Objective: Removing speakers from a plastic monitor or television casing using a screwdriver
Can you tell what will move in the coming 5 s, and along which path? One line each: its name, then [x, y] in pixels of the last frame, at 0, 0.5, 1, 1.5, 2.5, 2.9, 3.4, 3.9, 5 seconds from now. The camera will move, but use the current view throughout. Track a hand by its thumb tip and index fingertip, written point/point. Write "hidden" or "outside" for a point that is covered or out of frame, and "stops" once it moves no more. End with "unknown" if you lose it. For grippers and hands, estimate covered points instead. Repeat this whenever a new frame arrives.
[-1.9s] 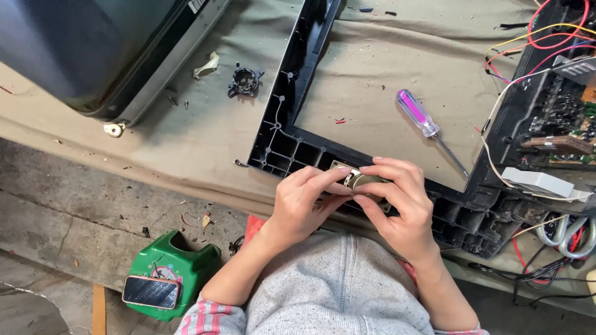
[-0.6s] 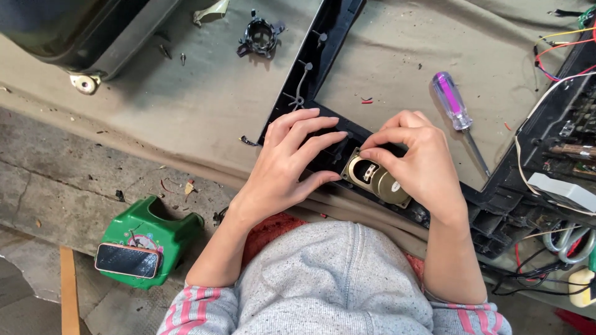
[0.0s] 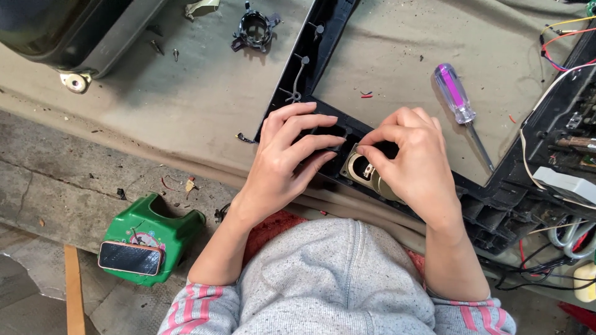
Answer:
purple-handled screwdriver: [463, 113] [463, 113] [463, 102] [509, 158] [444, 146] [432, 153] [422, 160] [460, 163] [476, 157]
left hand: [334, 147]/[342, 138] [358, 153]/[360, 143] [356, 157]/[357, 148] [365, 150]/[380, 131] [362, 151]/[365, 129] [358, 145]/[361, 129] [367, 159]/[366, 132] [373, 149]/[366, 147] [387, 160]/[367, 150]
right hand: [366, 148]/[367, 146] [416, 122]/[420, 110] [440, 114]/[459, 99] [478, 154]/[478, 113] [381, 145]/[421, 117] [371, 150]/[410, 129] [361, 159]/[379, 131] [389, 157]/[390, 126] [398, 160]/[398, 124]

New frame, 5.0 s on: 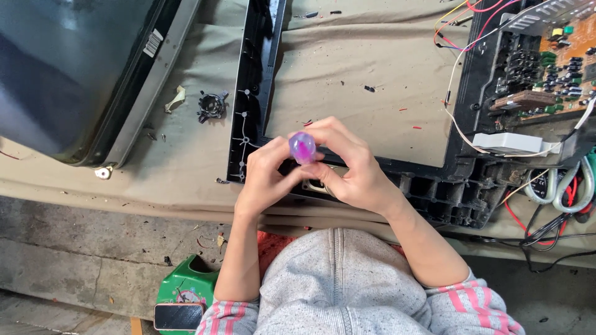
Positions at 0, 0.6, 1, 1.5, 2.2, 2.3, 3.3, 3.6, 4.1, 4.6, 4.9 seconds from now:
purple-handled screwdriver: [303, 149] [308, 153] [305, 157] [315, 154] [311, 155] [310, 152] [307, 154] [303, 158] [312, 165] [310, 162] [322, 163]
left hand: [323, 168]/[305, 164] [322, 164]/[307, 151] [310, 161]/[299, 162] [313, 160]/[305, 161] [307, 158]/[306, 165] [306, 158]/[306, 165] [303, 157]/[301, 168] [308, 162]/[298, 167] [307, 160]/[305, 166] [308, 159]/[304, 166] [317, 162]/[308, 158]
right hand: [301, 164]/[294, 140] [299, 170]/[301, 143] [295, 175]/[297, 147] [305, 175]/[297, 137] [296, 170]/[294, 142] [296, 171]/[298, 141] [301, 173]/[304, 142] [297, 176]/[303, 145] [295, 179]/[305, 149] [298, 179]/[299, 147] [297, 178]/[300, 152]

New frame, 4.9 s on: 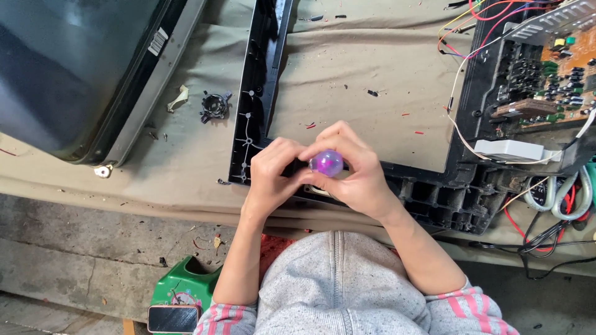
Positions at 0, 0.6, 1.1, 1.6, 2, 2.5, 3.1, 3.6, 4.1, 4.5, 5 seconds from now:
purple-handled screwdriver: [325, 164] [308, 163] [324, 169] [324, 161] [335, 167] [336, 162] [351, 169] [363, 162] stops
left hand: [319, 163]/[310, 159] [308, 159]/[302, 173] [309, 163]/[313, 169] [161, 141]/[153, 133] [159, 136]/[144, 129] [193, 163]/[182, 154] [296, 194]/[298, 181] [303, 191]/[306, 178] [301, 202]/[308, 168] [304, 197]/[305, 176] [301, 206]/[305, 179]
right hand: [301, 178]/[304, 153] [296, 181]/[297, 154] [297, 181]/[304, 163] [303, 169]/[307, 163] [307, 169]/[311, 163] [307, 167]/[312, 164] [317, 168]/[321, 160] [327, 161]/[327, 158] stops

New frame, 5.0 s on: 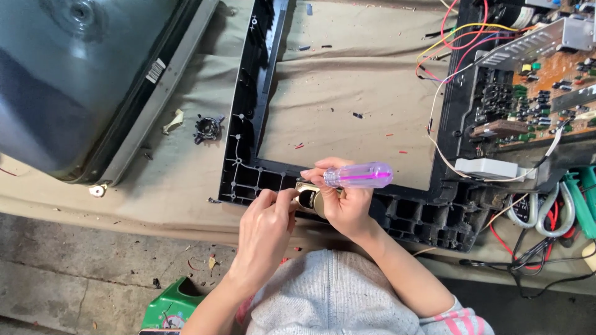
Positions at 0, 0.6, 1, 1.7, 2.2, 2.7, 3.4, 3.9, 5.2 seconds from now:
purple-handled screwdriver: [343, 177] [340, 174] [341, 174] [341, 173] [344, 177] [314, 191] [307, 194] stops
left hand: [291, 219]/[295, 192] [291, 205]/[297, 188] [293, 206]/[292, 185] [296, 205]/[298, 188] [282, 196]/[284, 184] [282, 201]/[285, 193] [285, 210]/[287, 196] [295, 204]/[290, 193] [293, 196]/[297, 181]
right hand: [315, 175]/[313, 174] [312, 173]/[315, 170] [313, 173]/[316, 169] [314, 170]/[316, 171] [315, 181]/[316, 174] [288, 196]/[290, 197] [281, 199]/[289, 199] [290, 204]/[284, 194] [293, 205]/[300, 201]

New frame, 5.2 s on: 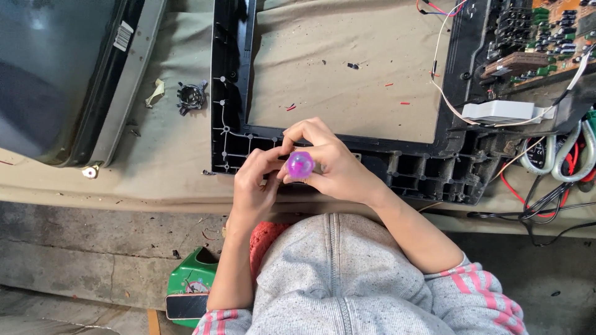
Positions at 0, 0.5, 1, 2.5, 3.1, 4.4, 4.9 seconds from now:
purple-handled screwdriver: [299, 166] [274, 167] [281, 162] [281, 169] [298, 174] [301, 173] [308, 157]
left hand: [285, 167]/[287, 150] [285, 166]/[282, 166] [283, 167]/[280, 142] [295, 181]/[283, 144] [288, 174]/[279, 141] [291, 176]/[283, 150] [257, 168]/[260, 156]
right hand: [280, 179]/[289, 173] [280, 174]/[288, 171] [277, 177]/[289, 172] [273, 183]/[292, 177] [272, 188]/[295, 177] [268, 196]/[287, 177] [274, 182]/[302, 178]

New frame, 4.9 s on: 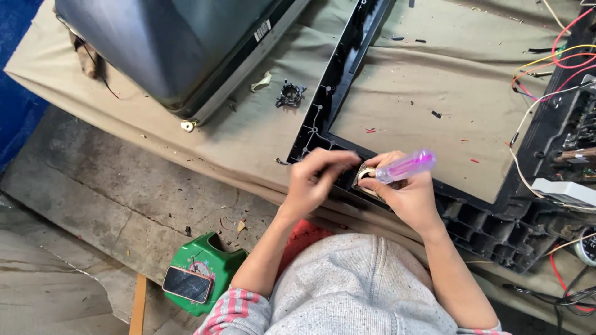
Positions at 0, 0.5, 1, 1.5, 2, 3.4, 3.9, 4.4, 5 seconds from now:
purple-handled screwdriver: [394, 170] [450, 190] [524, 212] [501, 205] [526, 218] [522, 217] [519, 217] [520, 216] [497, 221]
left hand: [344, 167]/[355, 157] [234, 109]/[222, 109] [226, 107]/[223, 107] [310, 123]/[321, 123] [441, 184]/[442, 183] [423, 186]/[422, 184] [426, 188]/[424, 185] [432, 200]/[427, 173] [416, 172]/[417, 169]
right hand: [356, 183]/[381, 187] [406, 177]/[406, 181] [483, 190]/[476, 196] [460, 186]/[461, 193] [491, 191]/[485, 195] [487, 188]/[484, 197] [484, 187]/[483, 195] [481, 191]/[479, 197] [453, 197]/[456, 205]

